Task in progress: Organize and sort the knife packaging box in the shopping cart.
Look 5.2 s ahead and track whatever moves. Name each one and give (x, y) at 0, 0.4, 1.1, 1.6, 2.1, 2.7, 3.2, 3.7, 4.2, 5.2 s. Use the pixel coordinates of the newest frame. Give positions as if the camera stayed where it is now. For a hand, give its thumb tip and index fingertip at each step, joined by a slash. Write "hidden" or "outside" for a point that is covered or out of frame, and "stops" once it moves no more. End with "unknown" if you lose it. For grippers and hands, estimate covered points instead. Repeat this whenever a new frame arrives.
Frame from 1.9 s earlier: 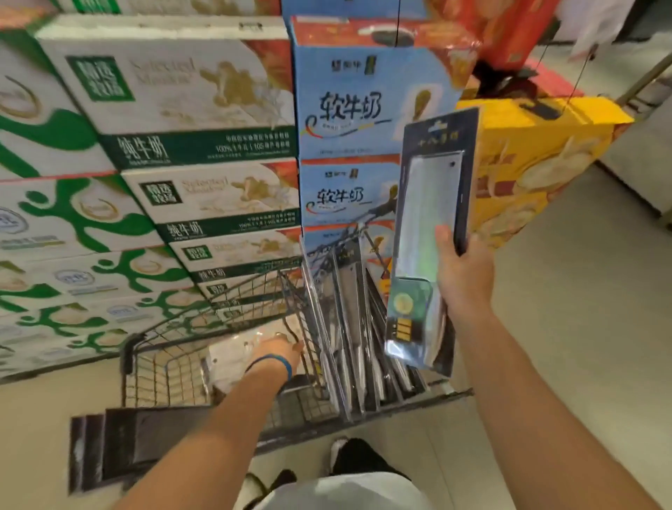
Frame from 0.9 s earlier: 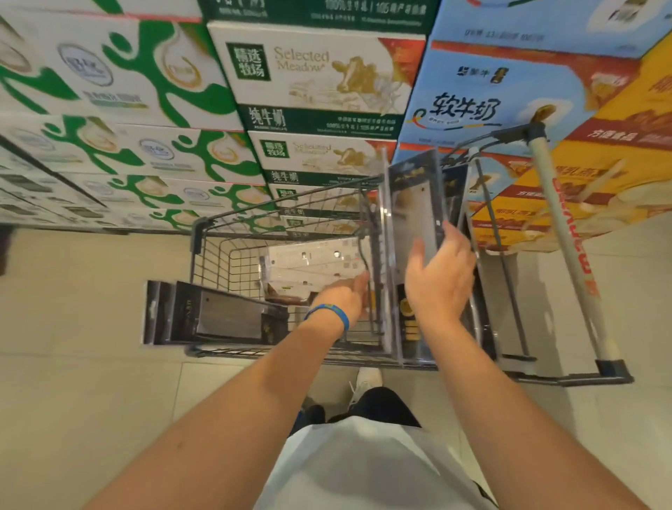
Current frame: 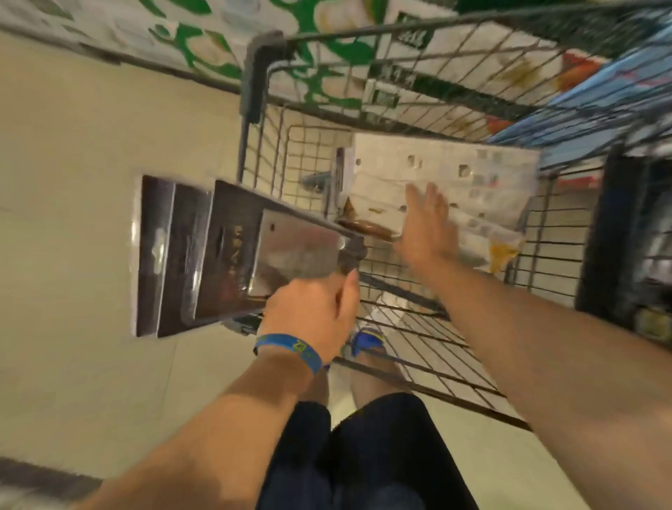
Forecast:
yellow cleaver package with red edge: hidden hidden hidden hidden hidden (419, 155) (430, 131) hidden hidden hidden
white and yellow knife package: (436, 237) (437, 237) (417, 238) (422, 248) stops
white and yellow knife package: (443, 168) (443, 168) (443, 168) (443, 189) (429, 213) (476, 217) stops
left hand: (354, 272)/(330, 311) (358, 270)/(331, 311) (361, 267)/(334, 307) (361, 270)/(334, 311) (361, 271)/(333, 310) (360, 270)/(334, 309) (360, 265)/(338, 303) (306, 73)/(535, 279) unknown
right hand: (398, 239)/(411, 183) (384, 236)/(398, 190) (397, 253)/(419, 192) (406, 197)/(433, 213) (407, 207)/(430, 181) (433, 177)/(456, 170) (456, 165)/(464, 157) unknown

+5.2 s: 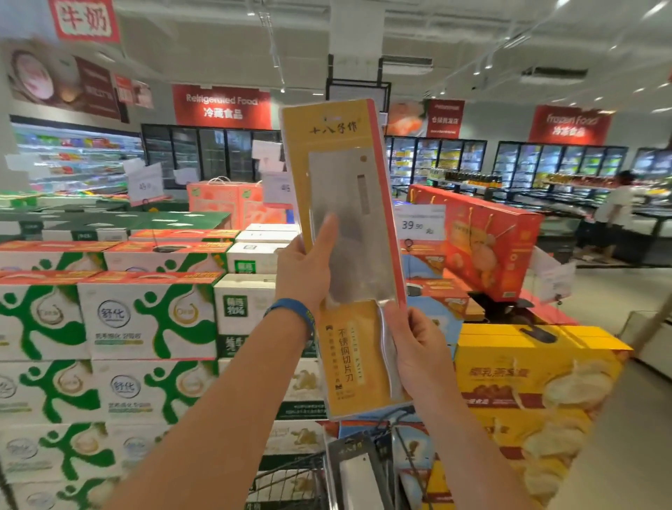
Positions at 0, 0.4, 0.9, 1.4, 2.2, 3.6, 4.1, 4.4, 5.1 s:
yellow cleaver package with red edge: (346, 258) (463, 276) (470, 348) (426, 476) outside hidden hidden hidden hidden
left hand: (344, 218)/(345, 243) (459, 225)/(447, 249) (456, 329)/(440, 364) outside outside outside outside outside outside
right hand: (393, 302)/(385, 334) (519, 326)/(491, 356) (498, 403)/(495, 411) (438, 497)/outside outside outside outside outside outside

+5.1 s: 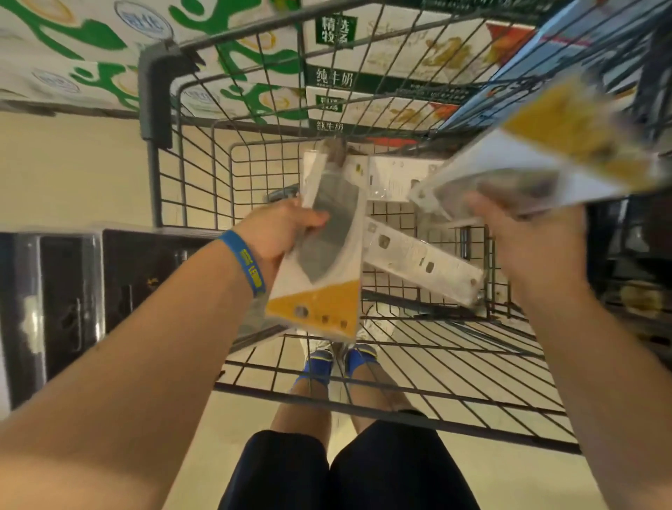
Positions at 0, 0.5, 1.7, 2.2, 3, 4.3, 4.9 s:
white and yellow knife package: (326, 237) (317, 292) (306, 185) (301, 184) (316, 188) (262, 182) (297, 197)
white and yellow knife package: (530, 168) (373, 150) (314, 202) (316, 207) (325, 212) (284, 192) (315, 171)
white and yellow knife package: (420, 261) hidden (407, 248) (396, 198) (370, 294) (477, 219) (399, 147)
left hand: (326, 217)/(338, 215) (359, 243)/(351, 222) (336, 193)/(320, 224) (336, 199)/(324, 224) (346, 210)/(330, 240) (314, 166)/(296, 190) (353, 139)/(337, 145)
right hand: (468, 194)/(481, 184) (423, 99)/(392, 175) (365, 259)/(388, 231) (390, 196)/(398, 199) (358, 257)/(379, 242) (517, 200)/(512, 173) (421, 146)/(400, 147)

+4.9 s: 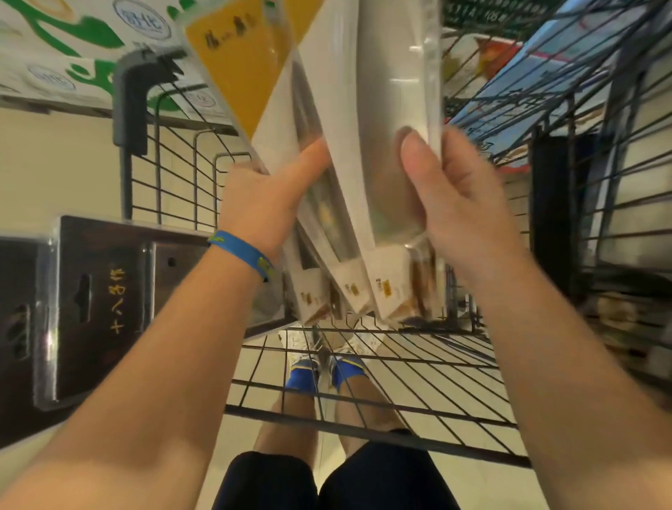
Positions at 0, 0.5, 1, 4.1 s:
white and yellow knife package: (278, 179) (347, 132) (308, 210) (157, 137)
white and yellow knife package: (299, 158) (356, 134) (316, 211) (189, 139)
white and yellow knife package: (383, 137) (376, 134) (325, 211) (211, 130)
white and yellow knife package: (395, 186) (395, 186) (395, 186) (232, 118)
left hand: (336, 124)/(323, 135) (347, 129)/(351, 132) (341, 208)/(316, 199) (236, 188)/(283, 198)
right hand: (404, 134)/(384, 138) (400, 164)/(374, 157) (351, 186)/(341, 184) (259, 120)/(298, 122)

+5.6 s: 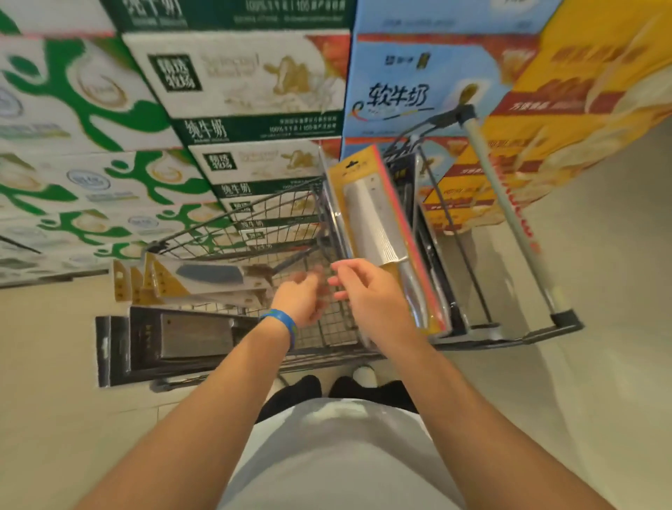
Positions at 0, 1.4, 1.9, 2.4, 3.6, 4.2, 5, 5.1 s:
black-carded cleaver package: hidden hidden (350, 248) (352, 250) outside (214, 204) (268, 326) (271, 321)
yellow cleaver package with red edge: (385, 244) (375, 236) (361, 240) (369, 246) outside (243, 190) (274, 322) (277, 318)
left hand: (318, 269)/(327, 280) (333, 283)/(337, 291) unknown
right hand: (345, 267)/(334, 271) (328, 206)/(356, 190) (322, 215)/(337, 203) (343, 205)/(358, 203) outside (205, 233)/(226, 199) (261, 356)/(272, 343) (259, 355)/(272, 339)

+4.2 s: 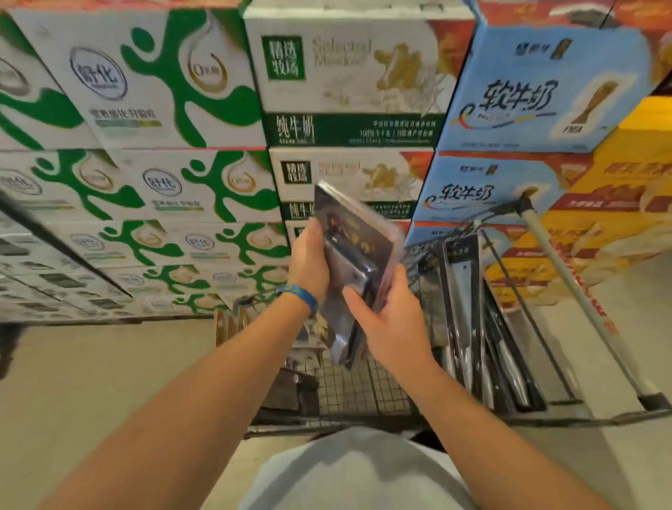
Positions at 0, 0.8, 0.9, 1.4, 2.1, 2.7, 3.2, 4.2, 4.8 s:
black-carded cleaver package: (349, 276) (347, 386) (349, 382) (349, 373) (357, 387) (361, 390) stops
yellow cleaver package with red edge: (383, 268) (358, 384) (360, 380) (365, 376) (374, 387) (377, 389) stops
bunch of black knife packages: (472, 321) (472, 321) (472, 321) (472, 321) (458, 326) (459, 329) (452, 319) (446, 324) (443, 324)
left hand: (317, 224)/(344, 231) (356, 363)/(360, 349) (359, 365)/(357, 342) (355, 366)/(347, 339) (364, 376)/(347, 357) (366, 380)/(346, 366) (369, 381)/(352, 367) stops
right hand: (344, 297)/(360, 272) (338, 416)/(348, 404) (337, 414)/(347, 400) (429, 313)/(429, 306) (444, 291)/(473, 276) (444, 295)/(466, 289) (441, 297)/(452, 288) (422, 294)/(450, 286) (421, 295)/(450, 282)

